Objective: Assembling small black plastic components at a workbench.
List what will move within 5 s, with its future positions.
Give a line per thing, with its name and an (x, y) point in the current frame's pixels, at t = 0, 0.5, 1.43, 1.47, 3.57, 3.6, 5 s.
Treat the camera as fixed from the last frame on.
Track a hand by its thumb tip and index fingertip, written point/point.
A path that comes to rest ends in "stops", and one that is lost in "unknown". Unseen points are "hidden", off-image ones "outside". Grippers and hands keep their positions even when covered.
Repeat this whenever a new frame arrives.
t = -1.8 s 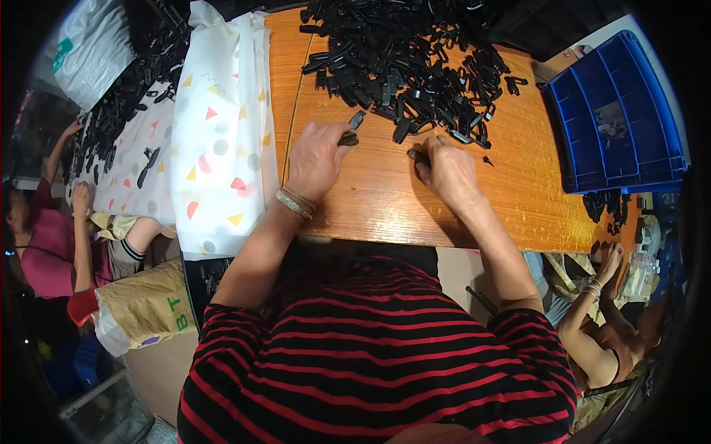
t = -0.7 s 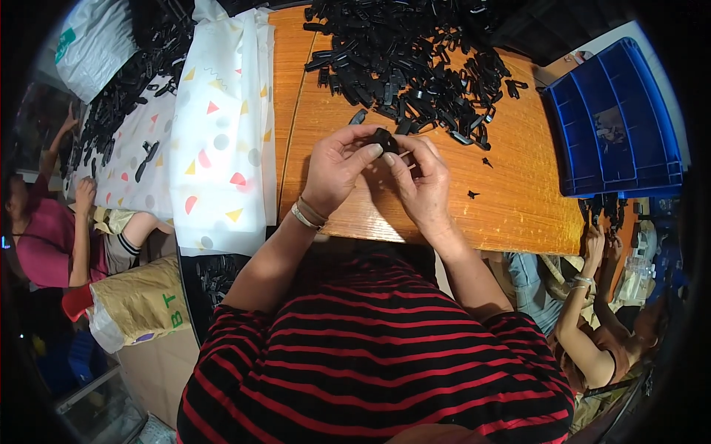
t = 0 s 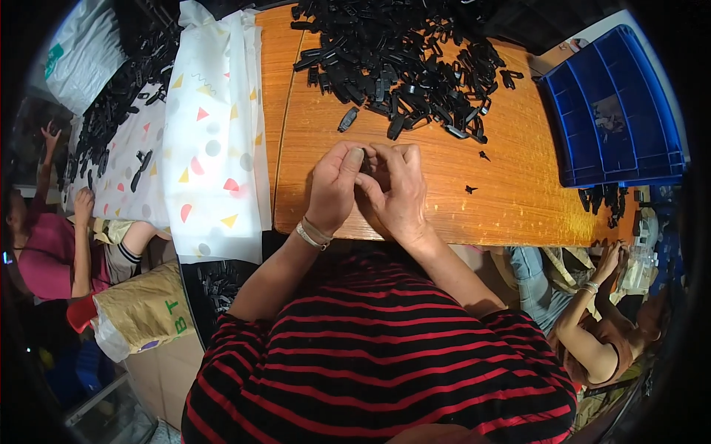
black plastic clip body: (364, 163) (349, 160) (364, 163) (361, 161) hidden hidden hidden
black plastic clip body: (348, 119) (348, 119) (348, 119) (348, 119) (395, 129) stops
left hand: (357, 149)/(373, 154) (351, 138)/(366, 147) (368, 163)/(369, 160) (365, 163)/(368, 160) (354, 126)/(360, 122) (353, 121)/(356, 116) (357, 133)/(354, 123)
right hand: (362, 172)/(377, 147) (373, 166)/(377, 136) (358, 173)/(360, 140) (355, 173)/(359, 141) (392, 138)/(393, 124) (402, 128)/(404, 114) (398, 161)/(396, 151)

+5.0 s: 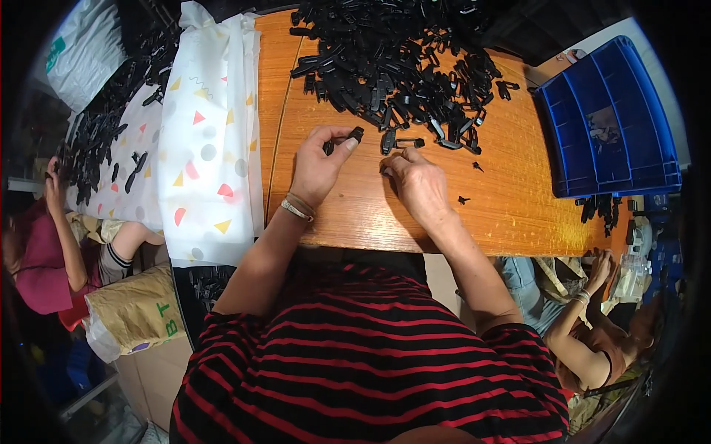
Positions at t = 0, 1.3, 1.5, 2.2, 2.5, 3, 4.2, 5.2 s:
black plastic clip body: (388, 141) (388, 141) (388, 141) (387, 134) (367, 143) (371, 144) (348, 176) hidden
black plastic clip body: (347, 139) (352, 162) (357, 173) hidden hidden hidden hidden hidden
black plastic loop piece: (410, 142) (410, 142) (410, 142) (403, 146) (408, 156) (409, 149) (377, 178) hidden
left hand: (353, 142)/(349, 131) (346, 156)/(357, 152) (349, 151)/(365, 161) (388, 141)/(378, 132) (362, 142)/(355, 137) (379, 144)/(376, 136) (365, 166)/(373, 160) (325, 168)/(327, 153)
right hand: (393, 170)/(390, 160) (351, 176)/(370, 154) (346, 185)/(360, 155) (408, 151)/(412, 143) (412, 157)/(416, 155) (406, 155)/(413, 148) (359, 181)/(366, 150) (393, 147)/(393, 138)

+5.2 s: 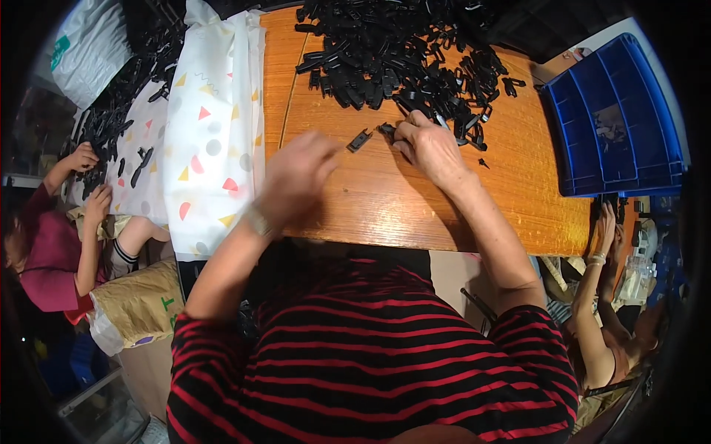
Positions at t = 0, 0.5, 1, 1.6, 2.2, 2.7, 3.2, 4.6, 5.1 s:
black plastic clip body: (359, 140) (357, 141) (368, 143) (360, 145) (366, 138) (359, 138) (360, 157) hidden hidden
black plastic loop piece: (388, 131) (386, 152) (409, 128) (405, 161) (381, 143) (375, 143) hidden hidden hidden
black plastic clip body: hidden hidden (385, 126) (375, 113) (375, 113) (375, 113) (375, 113) (356, 116) (349, 122)
left hand: (332, 162)/(334, 148) (354, 146)/(354, 133) (372, 149)/(370, 138) (370, 155)/(366, 138) (366, 144)/(374, 133) (359, 147)/(363, 128) (358, 149)/(373, 146) (350, 122)/(348, 111) (358, 131)/(362, 117)
right hand: (400, 143)/(401, 134) (403, 149)/(403, 138) (418, 132)/(422, 123) (411, 165)/(414, 152) (379, 155)/(391, 142) (374, 155)/(379, 137) (367, 164)/(381, 140) (383, 135)/(390, 127) (371, 135)/(374, 123)

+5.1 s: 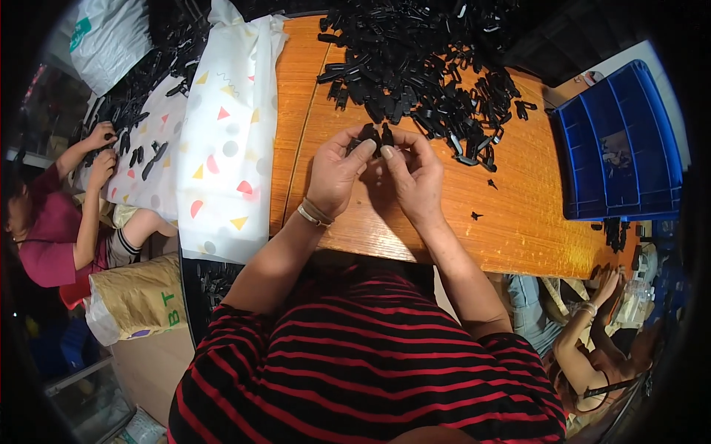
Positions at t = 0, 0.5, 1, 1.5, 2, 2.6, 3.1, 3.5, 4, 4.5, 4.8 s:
black plastic clip body: (364, 135) (359, 137) (364, 166) (373, 167) (385, 182) hidden hidden hidden hidden hidden hidden
black plastic clip body: hidden hidden hidden hidden hidden hidden (366, 133) (373, 125) (367, 134) (384, 140) (381, 142)
black plastic loop piece: hidden hidden hidden hidden hidden (422, 128) (410, 147) (416, 147) (424, 160) (408, 142) (402, 148)
left hand: (373, 146)/(377, 132) (364, 141)/(365, 124) (357, 147)/(371, 155) (366, 150)/(380, 157) (389, 181)/(391, 175) (369, 123)/(370, 122) (359, 131)/(368, 124) (375, 129)/(361, 125) (376, 138)/(373, 127) (391, 144)/(391, 130) (389, 150)/(390, 134)
right hand: (385, 150)/(389, 139) (380, 150)/(384, 137) (359, 178)/(374, 148) (362, 179)/(371, 152) (365, 188)/(374, 153) (421, 139)/(430, 128) (420, 157)/(422, 147) (420, 153)/(422, 144) (425, 163)/(434, 157) (403, 151)/(411, 138) (396, 159)/(405, 146)

